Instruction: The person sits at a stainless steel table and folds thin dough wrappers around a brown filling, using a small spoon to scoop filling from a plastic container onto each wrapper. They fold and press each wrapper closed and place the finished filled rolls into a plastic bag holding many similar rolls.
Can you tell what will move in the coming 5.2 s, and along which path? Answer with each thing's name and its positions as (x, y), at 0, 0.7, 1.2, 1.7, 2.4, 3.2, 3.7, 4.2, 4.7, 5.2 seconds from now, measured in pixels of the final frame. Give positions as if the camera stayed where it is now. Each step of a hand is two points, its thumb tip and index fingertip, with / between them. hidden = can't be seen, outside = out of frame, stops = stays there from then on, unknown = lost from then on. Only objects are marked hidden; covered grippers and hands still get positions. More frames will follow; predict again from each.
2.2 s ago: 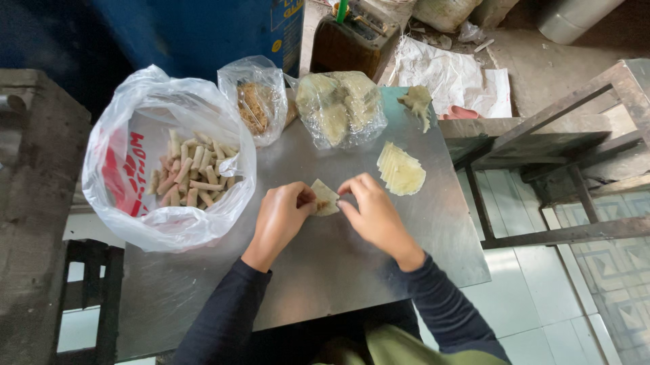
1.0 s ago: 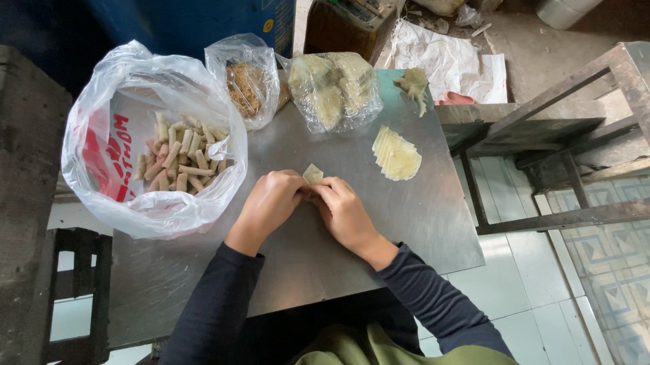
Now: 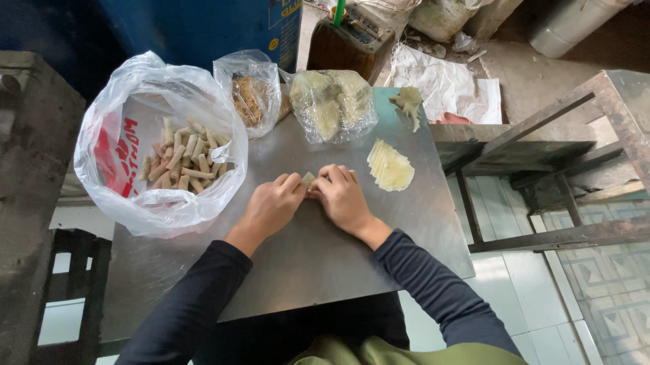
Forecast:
thin dough wrapper with brown filling: (309, 184) (307, 183) (305, 180) (309, 161) hidden hidden hidden hidden hidden hidden
thin pale dough wrapper: hidden hidden hidden hidden hidden (382, 165) (319, 198) (309, 209) stops
thin pale dough wrapper: hidden hidden hidden hidden hidden (415, 159) (401, 158) (356, 189) stops
left hand: (301, 194)/(299, 194) (304, 187)/(296, 185) (298, 180)/(292, 181) (307, 160)/(305, 156) (326, 177)/(334, 174) (366, 174)/(360, 173) (295, 188)/(293, 187) (288, 201)/(281, 199) (293, 202)/(290, 198) (294, 204)/(290, 195)
right hand: (314, 194)/(318, 190) (311, 185)/(316, 182) (309, 179)/(316, 176) (336, 132)/(345, 132) (379, 188)/(382, 182) (411, 139)/(409, 138) (385, 147)/(387, 139) (314, 143)/(314, 139) (264, 113)/(262, 111) (250, 74)/(251, 74)

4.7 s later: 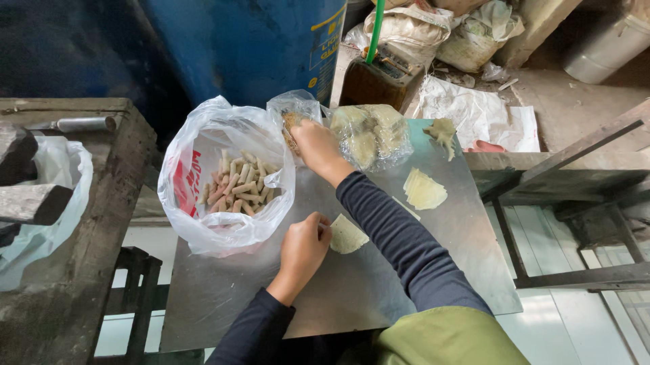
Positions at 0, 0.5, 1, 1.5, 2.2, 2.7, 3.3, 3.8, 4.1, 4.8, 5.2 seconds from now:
thin pale dough wrapper: (346, 235) (346, 235) (346, 235) (347, 234) (337, 232) (336, 232) (340, 233) (335, 232) (332, 233) (330, 226) (328, 224)
small metal spoon: hidden hidden hidden (325, 119) (354, 226) (368, 224) hidden hidden hidden hidden hidden
left hand: (328, 227)/(325, 223) (329, 229)/(325, 220) (332, 232)/(328, 221) (327, 231)/(324, 220) (318, 234)/(314, 222) (316, 232)/(314, 222) (327, 238)/(324, 226) (327, 243)/(322, 235) (327, 250)/(322, 238) (317, 231)/(318, 227) (321, 230)/(314, 225)
right hand: (301, 144)/(300, 142) (291, 109)/(292, 109) (294, 103)/(293, 100) (327, 110)/(321, 112) (373, 222)/(365, 220) (392, 221)/(386, 219) (338, 205)/(341, 193) (348, 242)/(349, 233) (344, 249)/(334, 237) (330, 226)/(333, 219) (330, 226)/(336, 221)

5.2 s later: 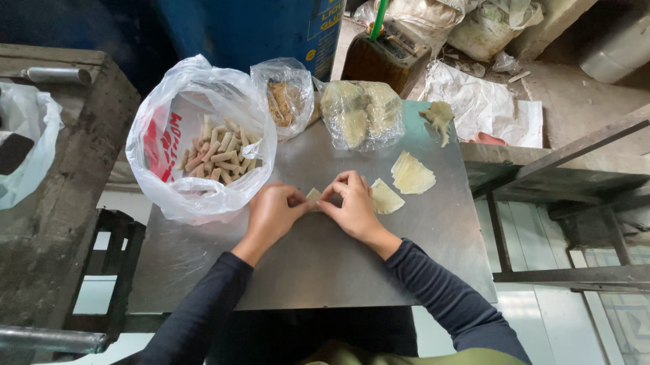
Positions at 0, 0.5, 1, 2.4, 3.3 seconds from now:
thin pale dough wrapper: (385, 198) (385, 198) (385, 198) (331, 190) (333, 196)
left hand: (308, 208)/(302, 203) (310, 197)/(303, 195) (305, 199)/(300, 197) (324, 205)/(307, 196) (322, 196)/(315, 187)
right hand: (318, 205)/(325, 200) (319, 198)/(323, 194) (321, 197)/(327, 190) (281, 114)/(277, 108) (263, 80)/(265, 75)

